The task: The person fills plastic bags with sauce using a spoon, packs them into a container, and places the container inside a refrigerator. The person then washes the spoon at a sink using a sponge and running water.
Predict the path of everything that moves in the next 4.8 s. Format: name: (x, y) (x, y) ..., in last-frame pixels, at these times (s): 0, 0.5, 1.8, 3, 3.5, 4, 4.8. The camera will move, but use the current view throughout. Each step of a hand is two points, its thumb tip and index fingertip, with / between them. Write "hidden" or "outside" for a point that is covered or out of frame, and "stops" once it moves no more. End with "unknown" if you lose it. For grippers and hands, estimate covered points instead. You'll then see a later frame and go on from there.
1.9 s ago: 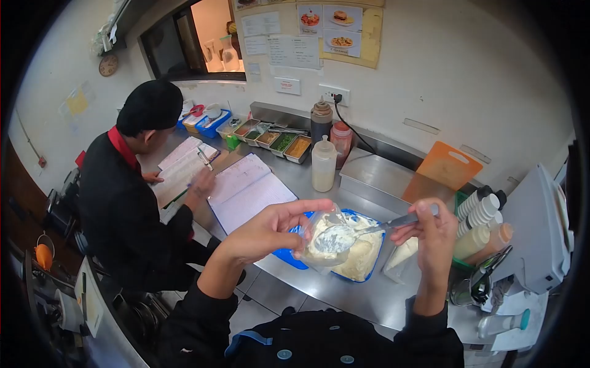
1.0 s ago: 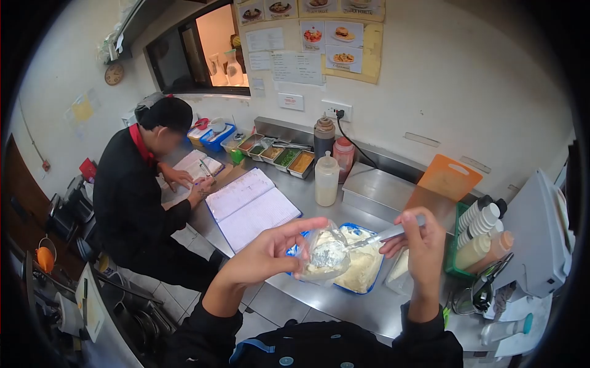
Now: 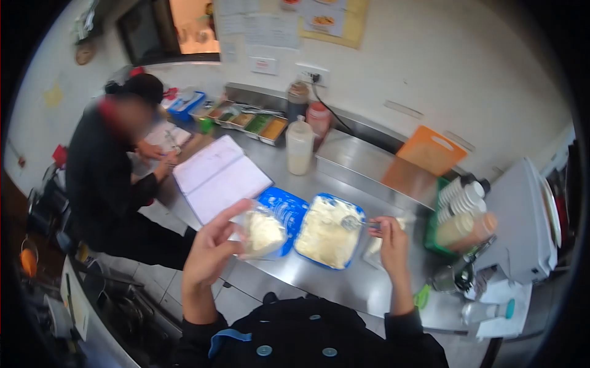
clear plastic piping bag with white cream: (262, 232) (274, 229) (287, 225) (298, 243) (306, 236) (302, 230) (295, 234)
metal spoon: (367, 224) (352, 245) (365, 236) hidden hidden (315, 247) (378, 218)
left hand: (242, 251)/(247, 207) (253, 245)/(259, 204) (270, 239)/(274, 198) (287, 253)/(297, 211) (290, 248)/(304, 203) (277, 248)/(290, 201) (272, 245)/(279, 198)
right hand: (384, 221)/(376, 222) (362, 250)/(360, 248) (401, 240)/(391, 239) (301, 220)/(300, 201) (323, 238)/(322, 222) (325, 262)/(322, 260) (434, 225)/(431, 211)

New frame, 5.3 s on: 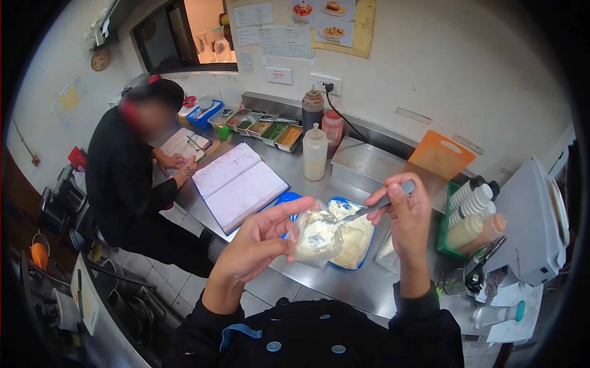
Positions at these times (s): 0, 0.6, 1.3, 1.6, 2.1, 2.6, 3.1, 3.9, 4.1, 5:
clear plastic piping bag with white cream: (317, 237) (302, 226) (305, 232) (306, 228) (321, 222) (320, 233) (318, 228) (314, 230) (312, 227) (306, 225)
metal spoon: (360, 213) (369, 214) (360, 217) (367, 224) (369, 212) (341, 230) (388, 217) (354, 224) (373, 222) hidden
left hand: (293, 250)/(310, 203) (284, 242)/(290, 201) (283, 250)/(295, 208) (286, 243)/(296, 204) (300, 235)/(308, 197) (297, 249)/(310, 209) (296, 237)/(308, 198) (292, 241)/(303, 204) (295, 241)/(303, 204) (286, 237)/(290, 201)
right hand: (395, 184)/(387, 183) (378, 218)/(379, 212) (369, 208)/(368, 212) (387, 210)/(382, 215) (412, 198)/(398, 203) (354, 240)/(355, 233) (446, 214)/(434, 213) (386, 245)/(385, 239) (392, 238)/(392, 233) (337, 238)/(327, 240)

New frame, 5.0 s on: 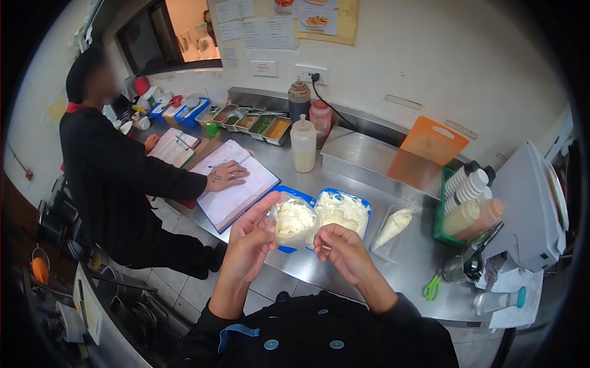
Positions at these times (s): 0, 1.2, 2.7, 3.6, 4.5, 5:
clear plastic piping bag with white cream: (294, 221) (335, 192) (279, 197) (277, 199) (281, 206) (307, 225)
metal spoon: hidden (347, 262) (350, 250) (356, 243) (356, 246) (371, 216)
left hand: (274, 234)/(276, 196) (307, 192)/(302, 190) (302, 219)/(293, 191) (298, 227)/(280, 194) (302, 239)/(276, 198) (310, 253)/(291, 203)
right hand: (328, 232)/(318, 234) (362, 157)/(360, 154) (361, 269)/(361, 267) (365, 262)/(367, 260) (366, 264)/(367, 262) (430, 236)/(421, 211)

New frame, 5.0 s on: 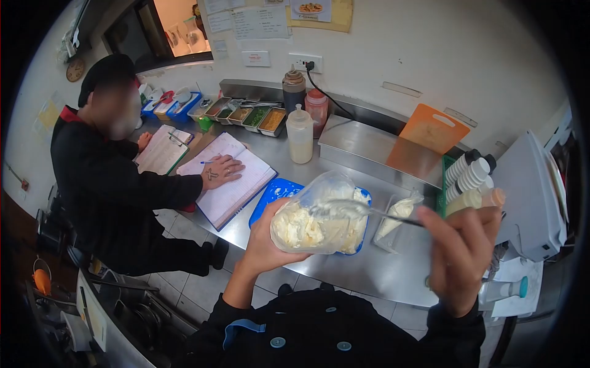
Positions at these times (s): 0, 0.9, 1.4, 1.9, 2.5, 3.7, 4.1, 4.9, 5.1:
clear plastic piping bag with white cream: (309, 223) (309, 228) (311, 226) (312, 233) (313, 237) (282, 211) (296, 235) (306, 244) (306, 241)
metal spoon: (378, 213) (347, 228) (356, 223) (343, 231) (347, 236) (365, 237) (367, 243) (341, 237) (345, 241)
left hand: (313, 252)/(291, 200) (317, 260)/(303, 211) (314, 256)/(293, 205) (313, 269)/(301, 214) (311, 270)/(299, 211) (301, 252)/(272, 196) (300, 262)/(281, 209) (297, 276)/(305, 223) (298, 271)/(301, 219)
right hand: (442, 235)/(434, 209) (364, 229)/(362, 225) (386, 232)/(386, 223) (367, 231)/(365, 226) (384, 240)/(380, 232) (375, 256)/(375, 251) (376, 252)/(376, 249) (377, 250)/(368, 234) (375, 243)/(372, 233)

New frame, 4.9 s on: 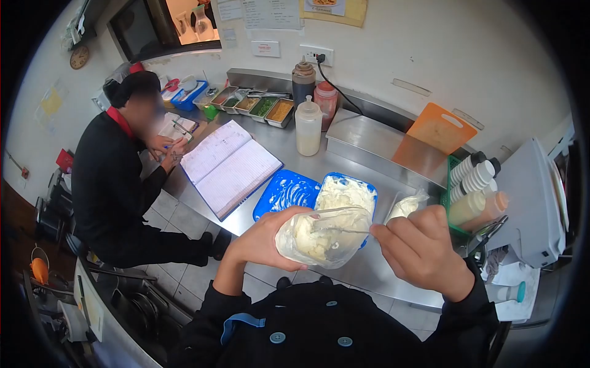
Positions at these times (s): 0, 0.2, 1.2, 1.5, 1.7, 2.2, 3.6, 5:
clear plastic piping bag with white cream: (316, 236) (316, 234) (282, 206) (289, 210) (294, 221) (315, 230) (308, 210) (282, 204)
metal spoon: (352, 231) (356, 235) (367, 239) (366, 233) (399, 209) (340, 248) (342, 228) (365, 227)
left hand: (305, 270)/(316, 215) (306, 264)/(312, 211) (294, 241)/(274, 193) (299, 244)/(280, 196) (295, 255)/(282, 202) (311, 265)/(303, 204) (312, 232)/(288, 195) (304, 238)/(271, 192)
right hand: (391, 245)/(384, 228) (388, 238)/(386, 227) (380, 252)/(381, 247) (378, 247)/(379, 244) (411, 235)/(411, 229) (385, 263)/(371, 248) (377, 263)/(371, 239) (373, 250)/(373, 242)

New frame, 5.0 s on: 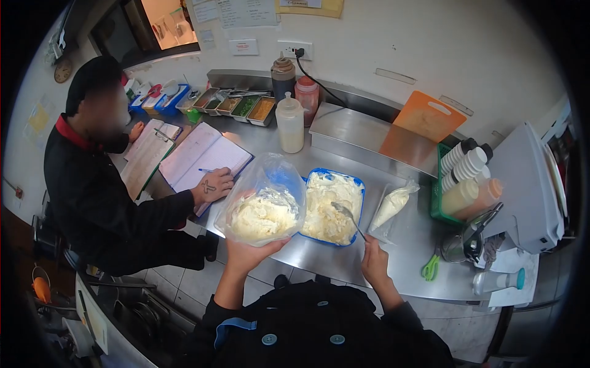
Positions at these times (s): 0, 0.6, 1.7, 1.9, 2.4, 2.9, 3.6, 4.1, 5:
clear plastic piping bag with white cream: (262, 209) (291, 209) (332, 174) (344, 163) (332, 168) (337, 200) (337, 194) (324, 189) (316, 223)
metal spoon: (354, 223) hidden (357, 248) stops
left hand: (287, 241)/(250, 197) (317, 244)/(278, 195) (300, 167)/(289, 166) (320, 158)/(309, 158) (288, 154)/(284, 156) (327, 199)/(322, 153) (331, 182)/(325, 164) (319, 152)/(318, 139) (326, 189)/(320, 171)
right hand: (363, 246)/(363, 238) (331, 208)/(333, 214) (369, 149)/(366, 155) (390, 134)/(384, 140) (373, 144)/(371, 153) (373, 145)/(378, 157) (382, 168)/(371, 134) (326, 163)/(320, 156) (303, 198)/(295, 188)

